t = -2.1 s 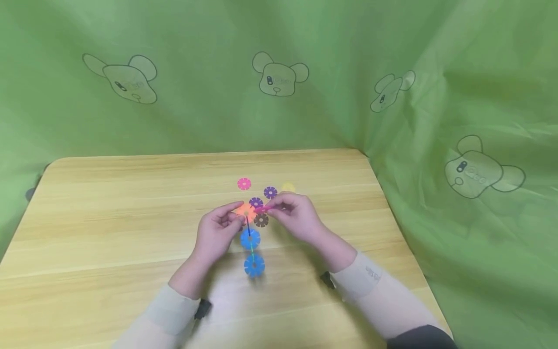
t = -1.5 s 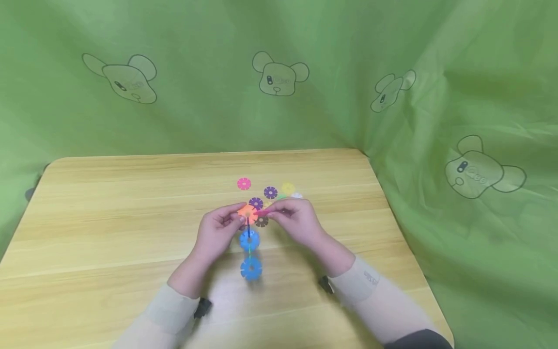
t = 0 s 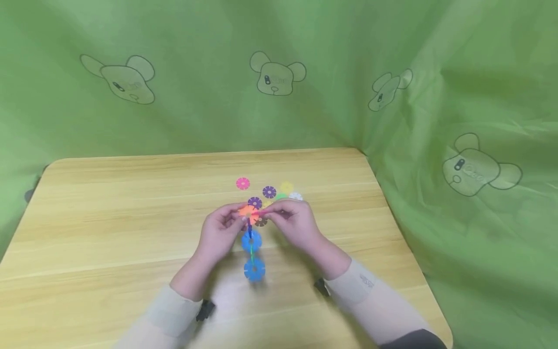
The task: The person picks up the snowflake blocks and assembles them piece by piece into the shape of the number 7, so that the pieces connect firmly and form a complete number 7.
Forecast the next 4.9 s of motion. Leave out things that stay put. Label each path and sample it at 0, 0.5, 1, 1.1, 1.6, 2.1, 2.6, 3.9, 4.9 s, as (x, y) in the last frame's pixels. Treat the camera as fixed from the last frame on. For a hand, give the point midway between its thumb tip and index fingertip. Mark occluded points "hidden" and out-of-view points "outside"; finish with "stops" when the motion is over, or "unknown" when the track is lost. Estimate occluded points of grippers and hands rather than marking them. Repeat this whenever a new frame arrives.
chain of blue, green and orange snowflake blocks: (252, 240) (251, 245) (235, 245) (235, 244) (233, 245) (235, 244) stops
magenta snowflake block: (260, 212) (257, 214) (243, 216) (242, 216) (240, 216) (241, 215) (240, 213) (243, 211) (245, 212)
white snowflake block: (296, 197) (296, 197) (296, 197) (296, 197) (296, 197) (294, 196) (294, 196) (278, 200) (263, 210)
left hand: (260, 210) (273, 216) (258, 214) (256, 215) (253, 217) (253, 216) (252, 214) (255, 212) (257, 213)
right hand: (277, 213) (276, 214) (290, 198) (300, 187) (311, 184) (310, 195) (310, 198) (293, 196) (279, 205)

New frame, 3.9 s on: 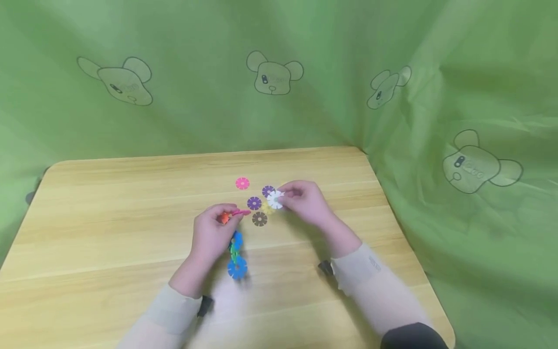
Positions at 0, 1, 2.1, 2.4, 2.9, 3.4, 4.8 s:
white snowflake block: (276, 200) (261, 210) (259, 212) (259, 212) (257, 216) (262, 214) (254, 217)
left hand: (254, 211) (256, 213) (260, 213) (260, 213) (261, 215) (265, 215) (260, 217)
right hand: (292, 195) (278, 205) (276, 209) (276, 209) (276, 212) (279, 211) (302, 182)

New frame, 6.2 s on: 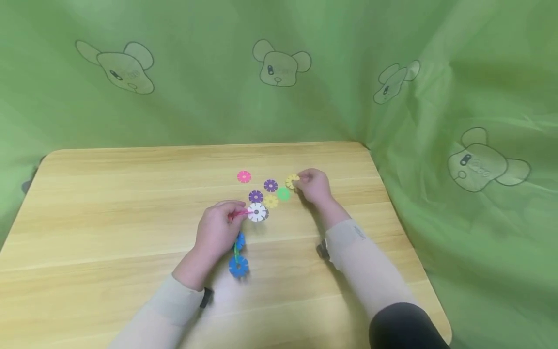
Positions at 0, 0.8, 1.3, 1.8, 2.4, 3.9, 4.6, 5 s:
chain of blue, green and orange snowflake blocks: (239, 241) (239, 239) (238, 238) (239, 238) (238, 239) (224, 260) (218, 262) (218, 263)
white snowflake block: (256, 211) (256, 209) (255, 208) (256, 208) (256, 209) (251, 216) (243, 219) (243, 220)
yellow snowflake block: (292, 181) (280, 194) (274, 200) (272, 202) (271, 205) (263, 209) (252, 210) (252, 210)
right hand: (309, 179) (297, 191) (291, 200) (288, 203) (288, 206) (283, 207) (303, 180) (300, 188)

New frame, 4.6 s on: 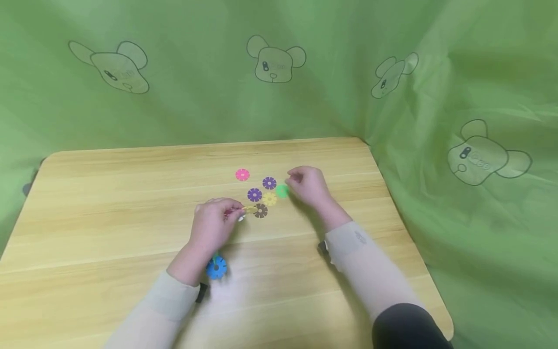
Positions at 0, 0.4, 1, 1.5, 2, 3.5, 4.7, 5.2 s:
chain of blue, green and orange snowflake blocks: (216, 261) (216, 261) (217, 261) (218, 262) (218, 261) (221, 258) (228, 256) (228, 257)
green snowflake block: (282, 191) (282, 191) (281, 190) (281, 189) (281, 191) (264, 201) stops
right hand: (301, 177) (298, 186) (296, 190) (298, 190) (299, 187) (280, 196) (280, 197) (280, 202)

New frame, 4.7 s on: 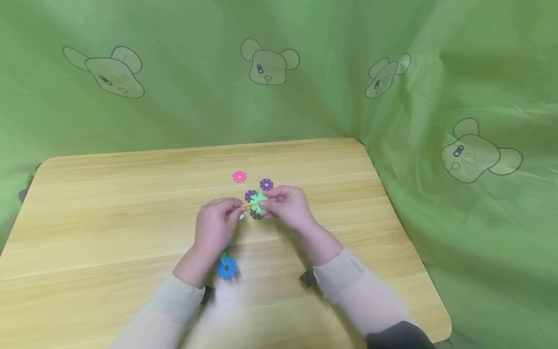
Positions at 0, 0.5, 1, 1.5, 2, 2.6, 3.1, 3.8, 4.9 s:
chain of blue, green and orange snowflake blocks: (225, 258) (225, 259) (219, 262) (216, 267) (217, 266) (218, 267) (217, 266) stops
purple snowflake block: (266, 184) (266, 184) (266, 184) (266, 184) (266, 184) (266, 183) (267, 184) (270, 188) (269, 199)
right hand: (276, 198) (276, 203) (286, 193) (291, 174) (282, 180) (281, 183) (283, 183) (286, 187) (286, 199)

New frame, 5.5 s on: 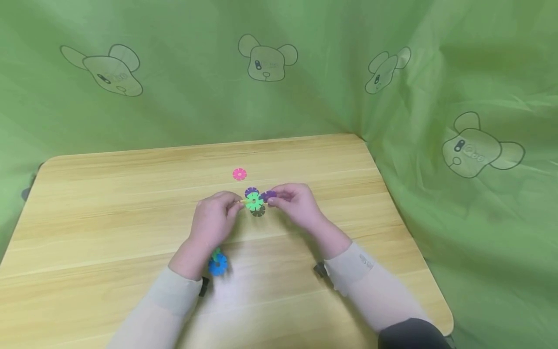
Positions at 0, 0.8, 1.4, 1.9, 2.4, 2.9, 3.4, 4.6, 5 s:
chain of blue, green and orange snowflake blocks: (217, 258) (214, 260) (212, 261) (195, 224) (188, 227) stops
green snowflake block: (254, 202) (254, 202) (253, 202) (247, 212) (240, 213) (238, 212) stops
purple snowflake block: (268, 197) (267, 199) (266, 199) (256, 203) (248, 204) (243, 203) stops

